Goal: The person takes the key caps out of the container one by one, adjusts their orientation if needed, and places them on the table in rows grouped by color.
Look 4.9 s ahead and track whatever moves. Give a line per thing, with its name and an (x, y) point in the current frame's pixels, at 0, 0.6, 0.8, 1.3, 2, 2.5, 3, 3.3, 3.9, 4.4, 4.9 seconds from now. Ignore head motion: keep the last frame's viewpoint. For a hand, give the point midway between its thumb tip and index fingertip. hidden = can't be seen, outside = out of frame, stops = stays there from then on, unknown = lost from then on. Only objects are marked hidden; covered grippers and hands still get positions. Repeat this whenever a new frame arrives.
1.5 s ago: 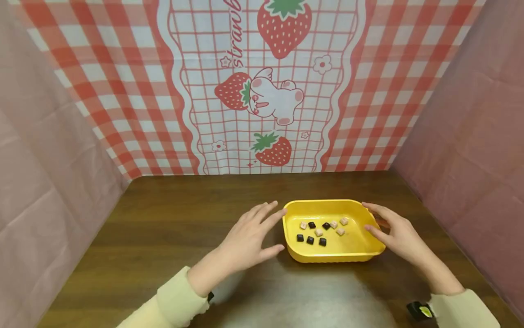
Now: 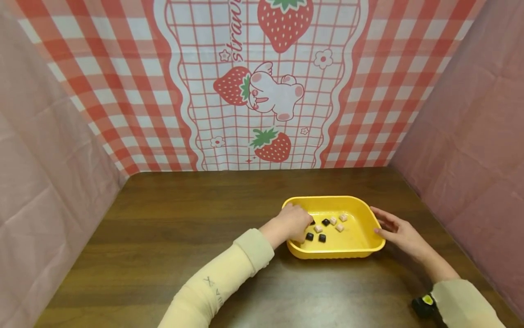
black key cap: hidden hidden hidden (277, 203) (257, 208) (256, 211) stops
yellow plastic container: (333, 227) (333, 227) (333, 227) (334, 227) (328, 228) (323, 231) stops
left hand: (308, 233) (315, 225) (310, 217) (282, 203) (262, 209) (262, 212) (261, 212) (264, 206) (297, 218) (306, 238) (306, 242)
right hand: (376, 218) (375, 218) (376, 218) (376, 219) (371, 220) (366, 223) stops

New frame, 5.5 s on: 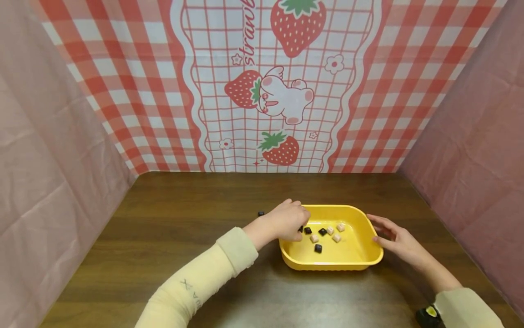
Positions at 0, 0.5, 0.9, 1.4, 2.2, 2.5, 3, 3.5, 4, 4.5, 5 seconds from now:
black key cap: (300, 229) (272, 207) (253, 202) (248, 210) stops
left hand: (305, 230) (277, 208) (258, 202) (254, 211) (256, 211) (259, 206) (277, 206) (303, 218) (321, 236) (325, 247) (326, 245)

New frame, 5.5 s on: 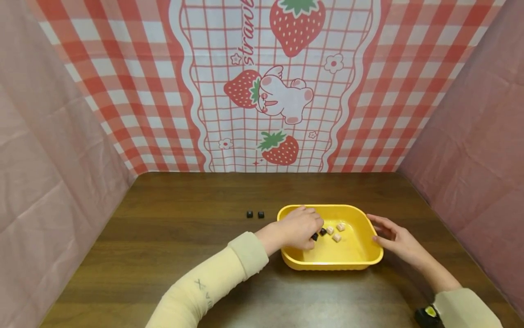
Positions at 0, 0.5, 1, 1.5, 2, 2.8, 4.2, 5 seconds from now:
black key cap: (314, 237) (300, 219) (274, 206) (247, 201) (238, 207) (239, 212) hidden (239, 213)
left hand: (318, 236) (303, 221) (277, 207) (251, 203) (242, 209) (244, 213) (279, 205) (313, 226)

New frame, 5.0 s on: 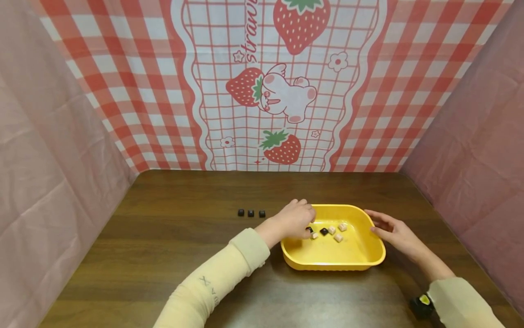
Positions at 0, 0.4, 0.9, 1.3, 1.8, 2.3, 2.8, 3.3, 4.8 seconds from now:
black key cap: (309, 230) (311, 231) hidden hidden hidden hidden (292, 218) (265, 206) (230, 210)
left hand: (315, 227) (319, 227) (320, 230) (319, 230) (320, 230) (315, 226) (298, 219) (270, 207) (237, 211)

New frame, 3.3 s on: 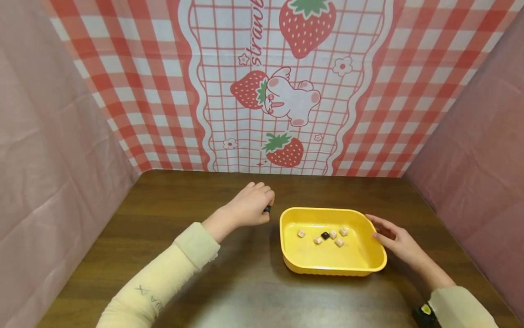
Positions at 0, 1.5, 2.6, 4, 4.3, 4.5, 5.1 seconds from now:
black key cap: (267, 209) (232, 212) hidden (233, 213) stops
left hand: (272, 210) (238, 212) (266, 207) (330, 233) stops

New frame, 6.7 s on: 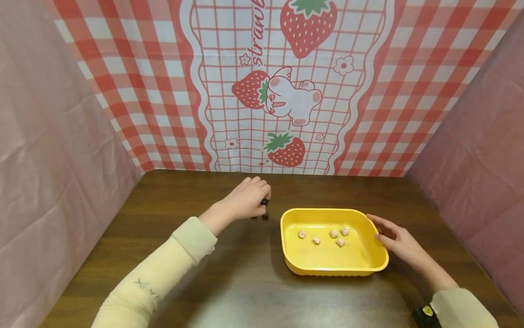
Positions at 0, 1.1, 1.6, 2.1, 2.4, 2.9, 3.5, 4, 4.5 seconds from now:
black key cap: (264, 202) (225, 210) (225, 211) hidden hidden hidden (225, 213) stops
left hand: (270, 203) (230, 211) (231, 213) (236, 209) (247, 206) (274, 205) (301, 219) (310, 230) (311, 232)

